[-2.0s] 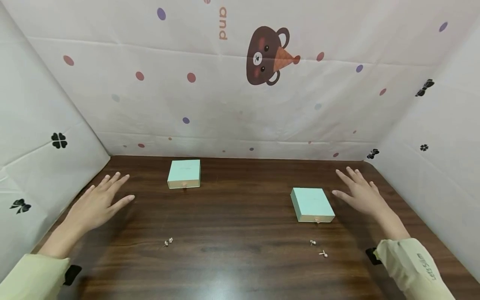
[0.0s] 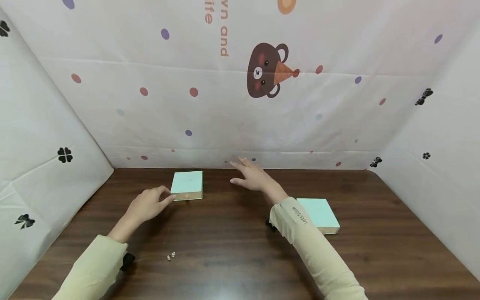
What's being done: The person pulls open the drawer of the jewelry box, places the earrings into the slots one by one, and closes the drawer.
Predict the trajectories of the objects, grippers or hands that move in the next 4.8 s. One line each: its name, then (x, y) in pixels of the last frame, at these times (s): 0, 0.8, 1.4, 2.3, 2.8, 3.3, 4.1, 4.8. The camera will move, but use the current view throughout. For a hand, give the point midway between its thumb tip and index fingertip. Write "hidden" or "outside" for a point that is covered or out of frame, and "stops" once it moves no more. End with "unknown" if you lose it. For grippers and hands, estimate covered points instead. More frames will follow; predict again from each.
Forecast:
left hand: (172, 197) (181, 203) (185, 203) (184, 204) (184, 205) (182, 209) (180, 216) (180, 221)

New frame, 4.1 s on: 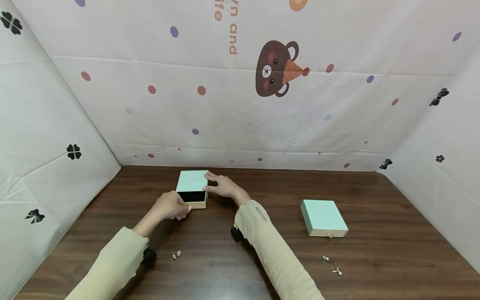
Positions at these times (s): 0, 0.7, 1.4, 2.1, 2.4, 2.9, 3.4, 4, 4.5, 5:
small flower stud earring: (175, 256) (175, 256) (175, 256) (175, 256) (175, 256) (175, 256) (174, 255) (175, 255) (175, 251) (173, 242)
left hand: (186, 214) (186, 219) (185, 223) (178, 226) (174, 235) (172, 248) (172, 256) (174, 262) (172, 258) (174, 247)

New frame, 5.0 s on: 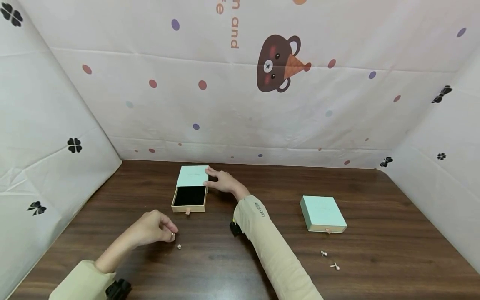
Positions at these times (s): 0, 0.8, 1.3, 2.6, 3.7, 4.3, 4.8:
small flower stud earring: (173, 236) (182, 212) (183, 208) (186, 197) stops
left hand: (175, 241) (182, 215) (184, 210) (187, 197) stops

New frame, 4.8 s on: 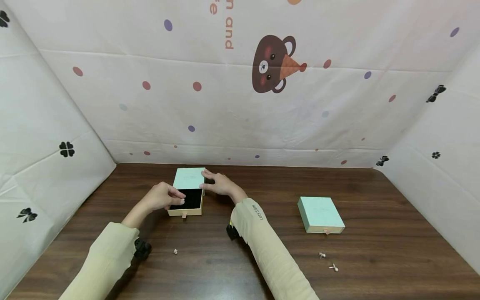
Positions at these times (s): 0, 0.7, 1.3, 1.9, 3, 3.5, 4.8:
left hand: (184, 202) (184, 203) (182, 203) (179, 202) (181, 210) (180, 216) (181, 233)

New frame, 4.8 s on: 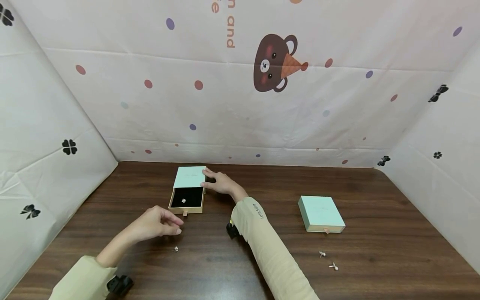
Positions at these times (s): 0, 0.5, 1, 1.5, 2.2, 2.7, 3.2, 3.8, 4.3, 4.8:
left hand: (182, 231) (181, 237) (179, 245) (178, 251) (179, 252) (177, 253) (180, 245) (180, 247) stops

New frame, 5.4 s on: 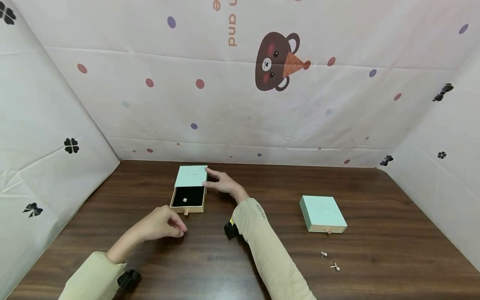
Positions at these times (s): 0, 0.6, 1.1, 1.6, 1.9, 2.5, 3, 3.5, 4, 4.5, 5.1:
small flower stud earring: (181, 232) (183, 220) (184, 217) (186, 212) (187, 209) (189, 203) (190, 199) stops
left hand: (183, 236) (186, 223) (187, 220) (188, 214) (188, 211) (190, 205) (191, 201) stops

